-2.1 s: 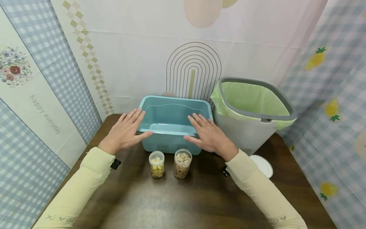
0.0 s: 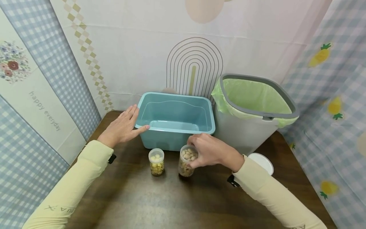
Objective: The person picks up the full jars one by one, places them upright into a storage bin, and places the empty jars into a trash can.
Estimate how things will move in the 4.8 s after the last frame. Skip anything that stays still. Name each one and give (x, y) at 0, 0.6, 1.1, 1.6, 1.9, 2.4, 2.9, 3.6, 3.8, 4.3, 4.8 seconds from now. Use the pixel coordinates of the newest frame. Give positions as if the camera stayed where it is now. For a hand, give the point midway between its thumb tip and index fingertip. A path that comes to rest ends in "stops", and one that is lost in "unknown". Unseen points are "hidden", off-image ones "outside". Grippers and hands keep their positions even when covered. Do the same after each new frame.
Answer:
clear jar of beige nuts: (187, 162) (196, 144) (196, 120) (188, 104) (188, 104) (186, 108) (188, 113) (187, 116) (186, 118) (185, 114) (185, 114)
right hand: (191, 156) (199, 136) (200, 111) (193, 96) (192, 97) (190, 102) (191, 107) (191, 112) (189, 114) (180, 105) (175, 106)

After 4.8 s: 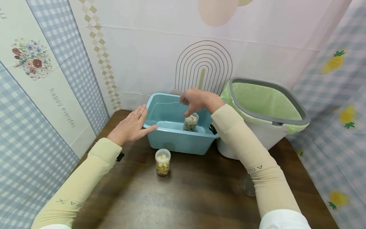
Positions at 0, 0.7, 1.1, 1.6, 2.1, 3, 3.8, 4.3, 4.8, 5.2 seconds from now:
small clear jar of yellow pieces: (163, 162) (163, 162) (163, 162) (163, 162) (168, 160) (169, 160) (178, 158) (187, 154) (194, 139) (199, 120)
right hand: (184, 109) (172, 128) (170, 142) (168, 151) (168, 154) (169, 154) (178, 152) (188, 149) (197, 132) (202, 114)

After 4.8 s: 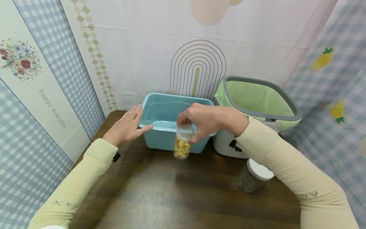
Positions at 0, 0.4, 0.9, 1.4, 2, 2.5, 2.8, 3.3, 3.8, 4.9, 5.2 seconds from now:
small clear jar of yellow pieces: (184, 142) (190, 123) (184, 113) (181, 106) (176, 110) (176, 114) (178, 113) stops
right hand: (187, 136) (192, 117) (187, 106) (181, 100) (176, 104) (175, 109) (177, 109) (178, 114) (177, 108) (190, 94) (200, 90)

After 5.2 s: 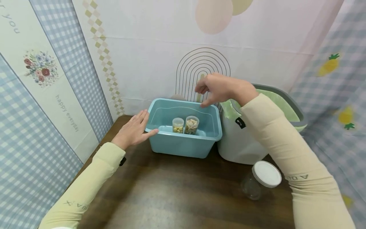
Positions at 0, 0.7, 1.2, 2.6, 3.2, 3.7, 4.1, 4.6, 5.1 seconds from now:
right hand: (200, 100) (246, 90) (277, 80) (275, 101) (284, 100) unknown

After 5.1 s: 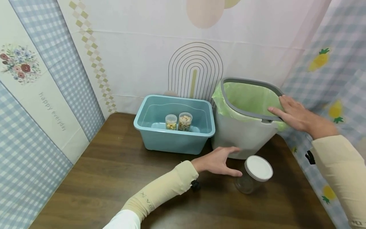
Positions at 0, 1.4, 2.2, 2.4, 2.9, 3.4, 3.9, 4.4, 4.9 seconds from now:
empty clear jar with white lid: (253, 174) (252, 172) (245, 171) (239, 168) (224, 163) (219, 161) (218, 142) (215, 118) (236, 82)
left hand: (243, 161) (254, 170) (247, 168) (242, 166) (228, 160) (225, 157) (224, 137) (228, 109) (239, 75)

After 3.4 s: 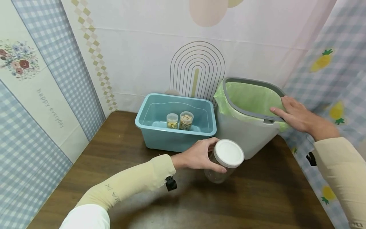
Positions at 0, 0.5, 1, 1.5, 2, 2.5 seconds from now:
empty clear jar with white lid: (224, 161) (225, 142) (228, 115) (240, 82) (250, 68) (255, 74)
left hand: (226, 156) (226, 137) (231, 109) (242, 74) (252, 61) (258, 69)

